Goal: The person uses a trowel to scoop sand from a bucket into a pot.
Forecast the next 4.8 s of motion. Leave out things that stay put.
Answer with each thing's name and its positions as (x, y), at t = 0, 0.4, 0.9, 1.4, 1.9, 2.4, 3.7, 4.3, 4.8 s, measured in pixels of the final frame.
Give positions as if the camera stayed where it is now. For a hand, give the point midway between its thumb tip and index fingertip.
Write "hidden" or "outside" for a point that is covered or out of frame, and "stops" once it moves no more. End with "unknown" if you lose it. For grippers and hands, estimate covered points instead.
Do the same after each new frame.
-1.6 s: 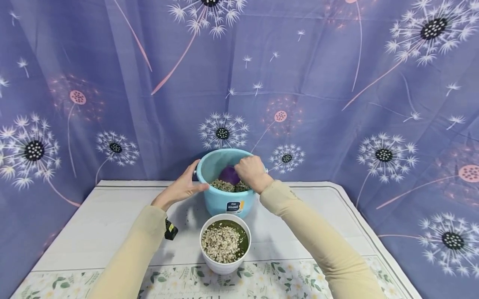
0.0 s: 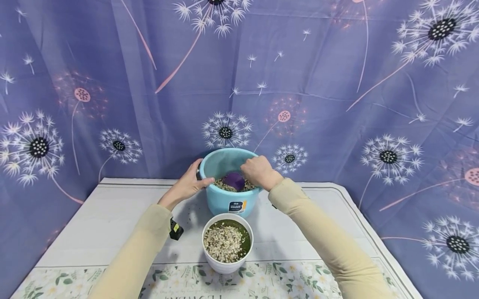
purple trowel with pink handle: (236, 179) (235, 186) (234, 185) (234, 180) (240, 175) (244, 176) (246, 225) (244, 227) (242, 221)
left hand: (211, 168) (212, 168) (212, 169) (212, 169) (212, 168) (208, 168) (216, 234) stops
right hand: (251, 175) (249, 185) (251, 184) (252, 179) (258, 176) (264, 178) (267, 226) (265, 229) (262, 222)

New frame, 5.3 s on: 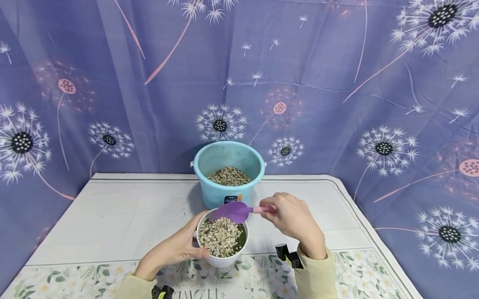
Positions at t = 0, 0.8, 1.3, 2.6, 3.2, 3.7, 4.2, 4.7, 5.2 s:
purple trowel with pink handle: (236, 212) (235, 202) (241, 180) (237, 170) (239, 166) (233, 164) (240, 175) (237, 180) (230, 178)
right hand: (262, 213) (264, 205) (270, 187) (256, 167) (252, 158) (248, 156) (250, 164) (253, 179) (250, 177)

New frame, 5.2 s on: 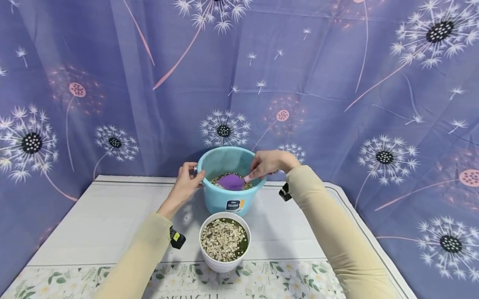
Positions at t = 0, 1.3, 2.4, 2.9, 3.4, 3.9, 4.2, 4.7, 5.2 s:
purple trowel with pink handle: (234, 182) (240, 175) (241, 222) (242, 223) (240, 221) (237, 220) (236, 218) stops
left hand: (204, 169) (203, 168) (211, 235) stops
right hand: (253, 181) (264, 176) (265, 221) (265, 226) (262, 224) (258, 223) (258, 221) (262, 218) (267, 216)

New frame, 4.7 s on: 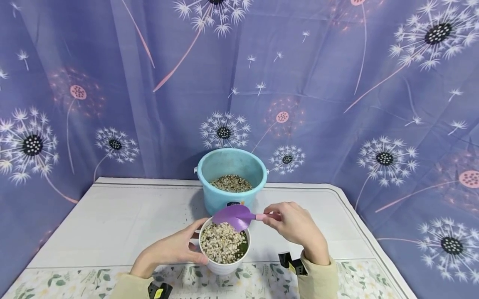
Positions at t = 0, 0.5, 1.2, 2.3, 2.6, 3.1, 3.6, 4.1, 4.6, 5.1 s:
purple trowel with pink handle: (238, 217) (237, 216) (236, 210) (243, 173) (243, 172) (240, 173) (242, 171) (239, 171) (242, 184) (239, 188)
left hand: (213, 237) (213, 237) (211, 237) (200, 178) (202, 171) stops
right hand: (262, 219) (267, 217) (262, 218) (266, 182) (264, 178) (260, 174) (258, 169) (255, 167) (255, 176) (254, 187)

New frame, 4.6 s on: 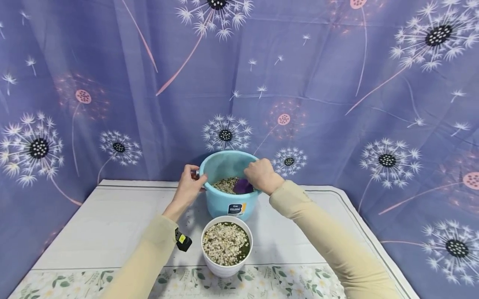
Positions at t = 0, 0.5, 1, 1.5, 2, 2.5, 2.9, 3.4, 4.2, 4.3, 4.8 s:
purple trowel with pink handle: (243, 186) (241, 190) (234, 185) (235, 179) (240, 177) (246, 199) (241, 222) (242, 229) (243, 226) stops
left hand: (206, 172) (206, 172) (205, 172) (206, 172) (205, 170) (201, 199) (205, 231) (213, 238) stops
right hand: (256, 178) (256, 189) (249, 185) (253, 179) (261, 181) (269, 200) (264, 221) (263, 231) (266, 228) (266, 228) (268, 224)

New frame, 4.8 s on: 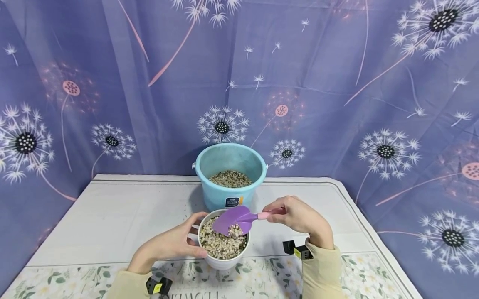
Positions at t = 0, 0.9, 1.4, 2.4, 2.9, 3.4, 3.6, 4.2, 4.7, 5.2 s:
purple trowel with pink handle: (239, 218) (237, 212) (234, 209) (239, 171) (237, 171) (240, 168) (241, 166) (233, 171) stops
left hand: (210, 233) (211, 233) (209, 232) (196, 173) (202, 167) stops
right hand: (265, 219) (265, 211) (262, 209) (260, 173) (256, 171) (257, 166) (256, 162) (246, 166) stops

